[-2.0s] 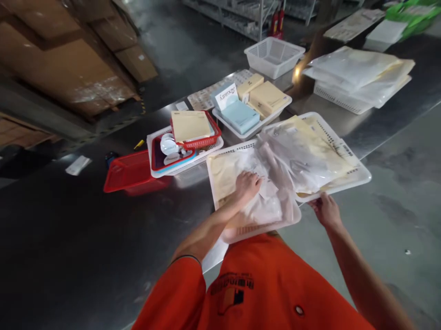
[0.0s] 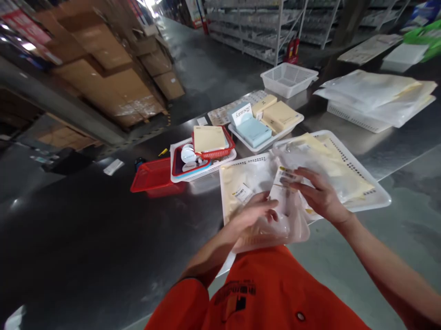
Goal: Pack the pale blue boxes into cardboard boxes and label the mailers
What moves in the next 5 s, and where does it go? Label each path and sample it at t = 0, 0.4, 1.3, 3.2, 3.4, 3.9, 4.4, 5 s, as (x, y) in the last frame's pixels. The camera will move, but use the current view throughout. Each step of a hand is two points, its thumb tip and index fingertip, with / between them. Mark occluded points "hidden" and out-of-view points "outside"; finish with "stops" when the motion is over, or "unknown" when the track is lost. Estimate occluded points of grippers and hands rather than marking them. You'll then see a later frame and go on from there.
white shipping label: (284, 182) (273, 177) (314, 178) (315, 173) (315, 173) (316, 178) (295, 180) (289, 178)
white shipping label: (243, 193) (243, 193) (250, 198) (259, 187) (261, 188) hidden hidden (254, 200)
left hand: (279, 199)/(279, 197) (275, 192)/(276, 188) (243, 194)/(243, 197) (258, 184)/(252, 193) (256, 185)/(250, 194) (260, 192)/(259, 183) (290, 176)/(285, 180) (274, 167)/(277, 165)
right hand: (298, 186)/(287, 184) (286, 192)/(284, 190) (323, 195)/(321, 191) (270, 198)/(274, 201) (273, 201)/(273, 205) (321, 186)/(316, 186) (312, 175)/(318, 162) (302, 193)/(299, 194)

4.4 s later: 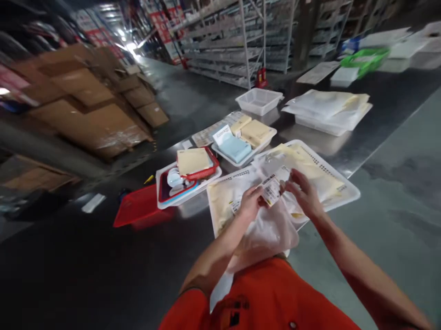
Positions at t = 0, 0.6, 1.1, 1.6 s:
white shipping label: (274, 186) (269, 186) (276, 182) (291, 175)
left hand: (267, 184)/(265, 188) (254, 178)/(256, 176) (252, 174)/(253, 167) (213, 211)/(210, 207)
right hand: (286, 180)/(290, 168) (279, 198)/(279, 199) (285, 192)/(286, 197) (322, 205)/(332, 203)

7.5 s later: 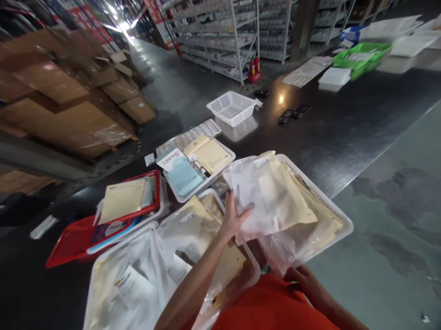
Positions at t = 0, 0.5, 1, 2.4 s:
white shipping label: hidden hidden (300, 167) (260, 186)
bunch of bagged cream mailers: (269, 194) (259, 200) (265, 204) (273, 207)
left hand: (249, 210)/(234, 192) (243, 204)/(237, 196) (244, 202)/(227, 190) (268, 203)/(271, 208)
right hand: (283, 266)/(284, 277) (303, 183)/(306, 186) (316, 164)/(317, 167) (263, 184)/(265, 189)

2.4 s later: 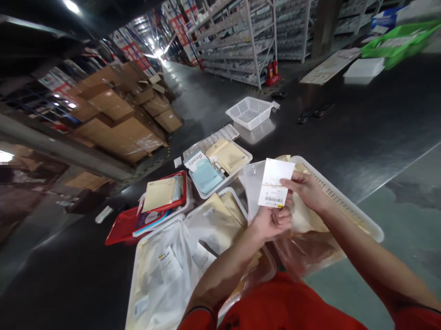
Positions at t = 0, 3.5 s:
white tray of blue and tan boxes: (218, 167) (245, 190)
left hand: (285, 200)/(288, 204) (170, 218)/(179, 208)

